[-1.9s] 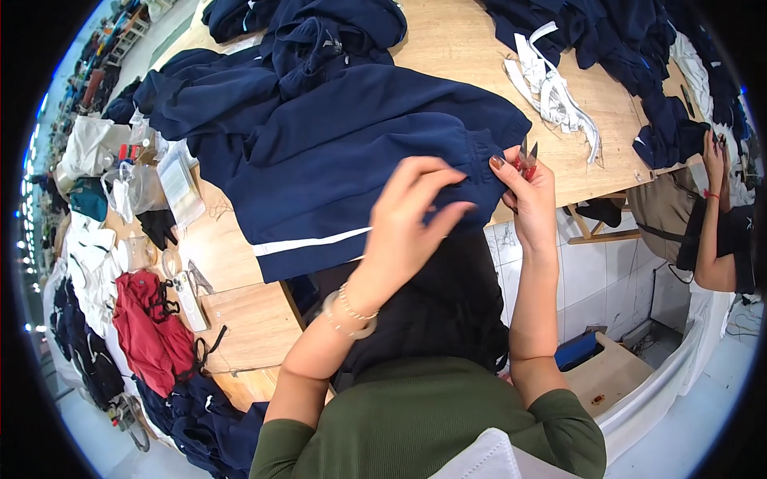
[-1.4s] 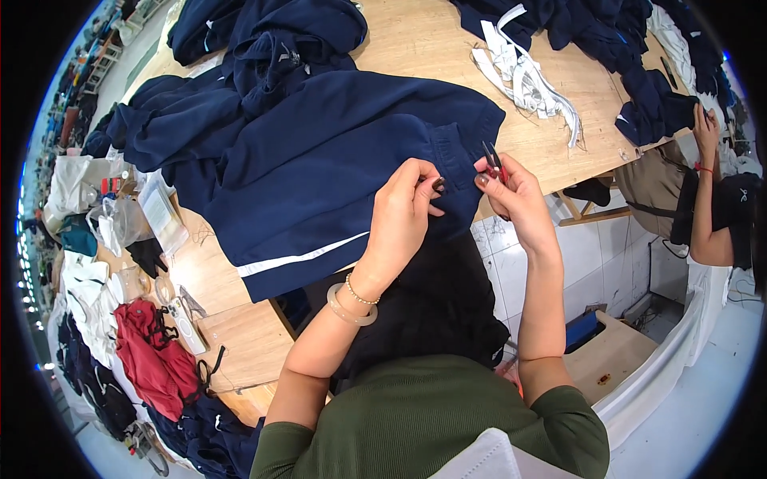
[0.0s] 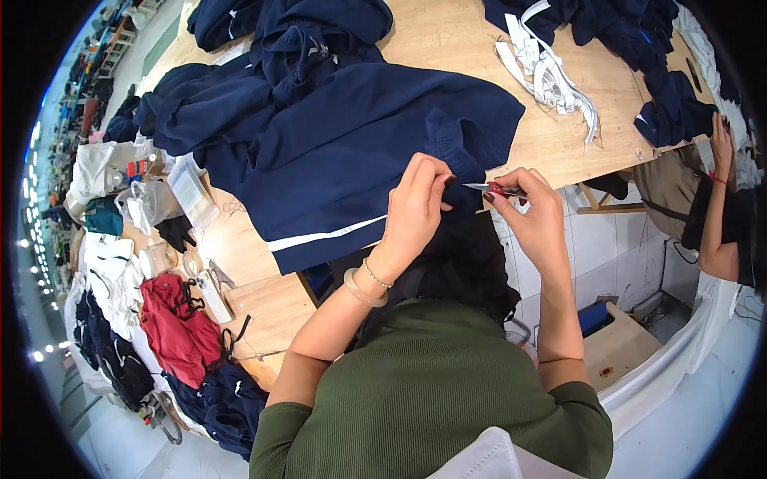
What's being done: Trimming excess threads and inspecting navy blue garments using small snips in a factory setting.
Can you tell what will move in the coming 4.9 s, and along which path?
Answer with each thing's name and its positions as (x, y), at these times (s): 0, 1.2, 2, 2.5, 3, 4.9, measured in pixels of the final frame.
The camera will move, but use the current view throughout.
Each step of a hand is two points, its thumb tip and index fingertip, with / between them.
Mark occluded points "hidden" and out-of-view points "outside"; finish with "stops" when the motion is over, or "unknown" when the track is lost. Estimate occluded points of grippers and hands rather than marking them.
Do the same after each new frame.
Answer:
navy garment with white stripe: (360, 150) (355, 147) (361, 142) (357, 143) (359, 142) (346, 160)
red-handled thread snips: (494, 189) (448, 119) (440, 129) (446, 148) (437, 146) (413, 134)
left hand: (443, 175)/(447, 176) (389, 185)/(383, 175) (399, 176)/(396, 172) (403, 181)/(398, 174) (395, 172)/(392, 168) (268, 224)/(276, 229)
right hand: (495, 197)/(502, 187) (447, 123)/(434, 134) (444, 126)/(428, 134) (448, 146)/(445, 146) (439, 148)/(436, 147) (399, 142)/(397, 153)

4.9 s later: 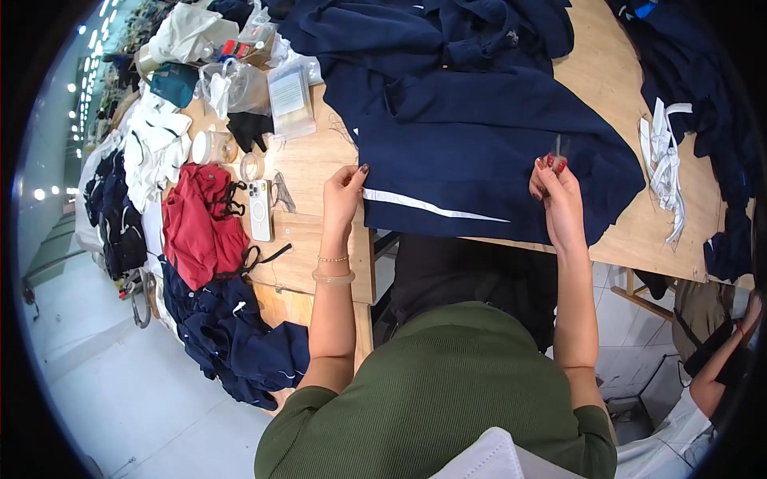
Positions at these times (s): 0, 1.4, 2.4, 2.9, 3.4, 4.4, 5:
navy garment with white stripe: (467, 144) (503, 142) (529, 141) (521, 142) (502, 127) (506, 120) (507, 118)
red-handled thread snips: (556, 159) (519, 184) (656, 181) (610, 193) (517, 171) (559, 180) (537, 178)
left hand: (362, 165)/(366, 173) (388, 180)/(403, 166) (419, 136)/(416, 110) (412, 164)/(431, 157) (451, 181)/(459, 170) (462, 150)/(475, 140) (470, 153)/(485, 142)
right hand: (543, 160)/(532, 167) (525, 185)/(520, 176) (634, 157)/(630, 163) (599, 190)/(597, 183) (521, 166)/(521, 160) (558, 189)/(558, 191) (534, 185)/(536, 188)

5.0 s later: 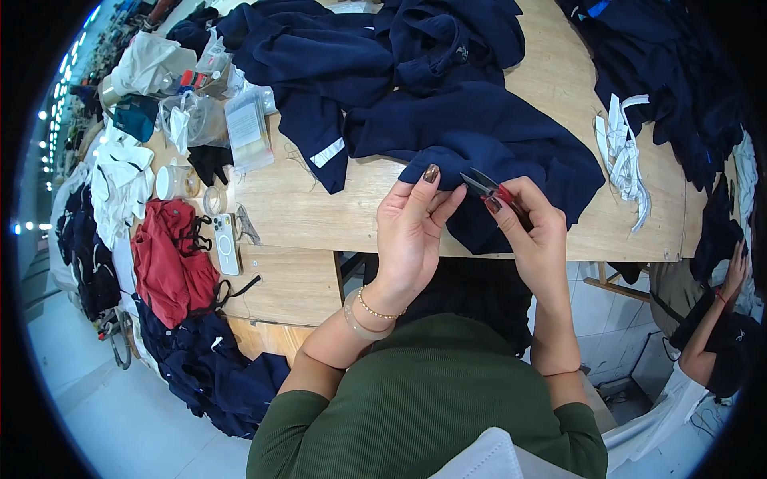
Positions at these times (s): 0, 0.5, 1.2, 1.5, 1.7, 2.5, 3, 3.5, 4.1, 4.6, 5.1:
navy garment with white stripe: (461, 138) (465, 137) (466, 137) (467, 136) (464, 136) (463, 137) (466, 136) (473, 133) (475, 132) (474, 134) (484, 143)
red-handled thread snips: (495, 193) (497, 187) (505, 185) (522, 180) (521, 183) (518, 182) (514, 179) (477, 202) (528, 181) (546, 178) (552, 143)
left hand: (427, 176)/(441, 163) (429, 173)/(445, 162) (435, 172)/(449, 165) (434, 170)/(452, 163) (439, 173)/(456, 164) (438, 169)/(452, 159) (444, 170)/(458, 162) (453, 167)/(463, 157) (446, 163)/(460, 158) (445, 168)/(463, 163) (484, 191)/(485, 160)
right hand: (493, 200)/(495, 202) (508, 186)/(497, 187) (498, 195)/(513, 171) (500, 195)/(525, 165) (492, 186)/(498, 161) (512, 195)/(528, 172) (503, 191)/(521, 173) (478, 180)/(491, 162) (514, 192)/(535, 171) (495, 190)/(526, 157) (533, 159)/(512, 160)

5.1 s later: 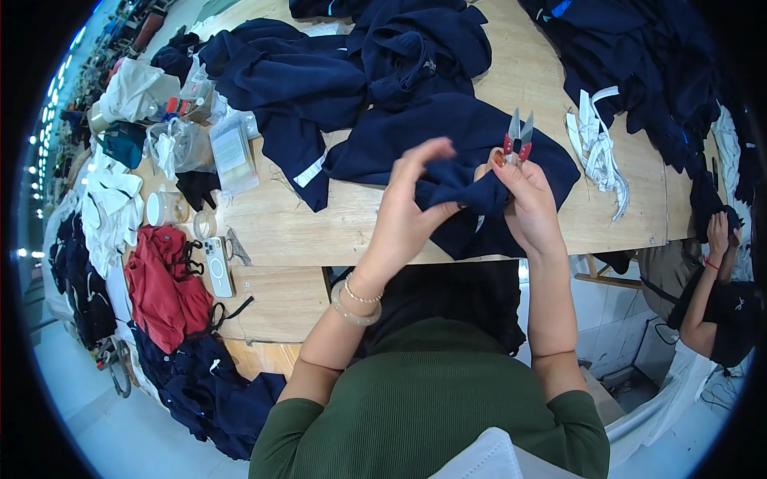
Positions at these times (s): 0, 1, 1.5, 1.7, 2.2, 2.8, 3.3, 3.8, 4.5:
navy garment with white stripe: (453, 150) (447, 149) (445, 149) (445, 149) (446, 148) (446, 149) (444, 144) (457, 158) (439, 161)
red-handled thread snips: (518, 143) (511, 171) (500, 170) (496, 169) (494, 176) (489, 175) (484, 168) (513, 159) (557, 180)
left hand: (457, 195)/(455, 166) (421, 170)/(449, 170) (423, 171)/(447, 168) (424, 172)/(447, 171) (415, 167)/(444, 157) (420, 167)/(451, 162) (424, 172)/(453, 167) (403, 164)/(417, 153) (477, 228)/(494, 218)
right hand: (500, 159)/(481, 163) (502, 183)/(520, 160) (489, 187)/(509, 161) (488, 184)/(506, 161) (482, 191)/(502, 168) (478, 186)/(500, 165) (474, 179)/(495, 159) (508, 164)/(511, 154) (550, 184)/(560, 183)

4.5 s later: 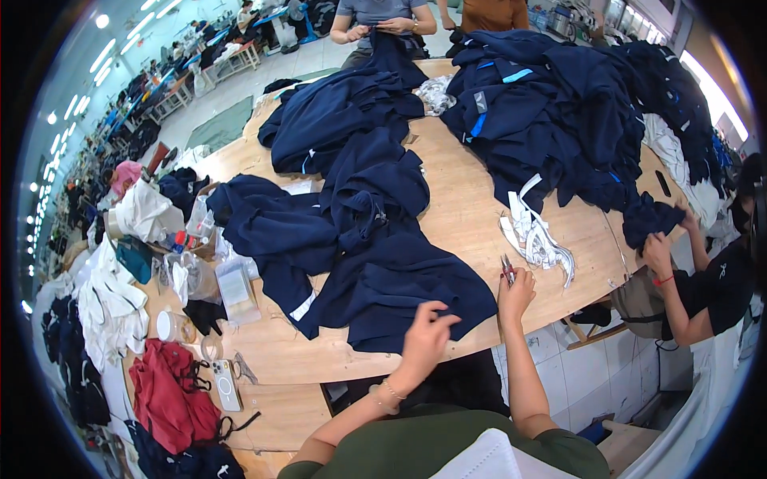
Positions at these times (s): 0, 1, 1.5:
red-handled thread snips: (509, 273) (481, 269) hidden
left hand: (441, 330)/(452, 318) (308, 299)/(310, 294) (284, 261)/(295, 265)
right hand: (505, 278)/(513, 274) (465, 276)/(463, 272) (498, 227)/(485, 229)

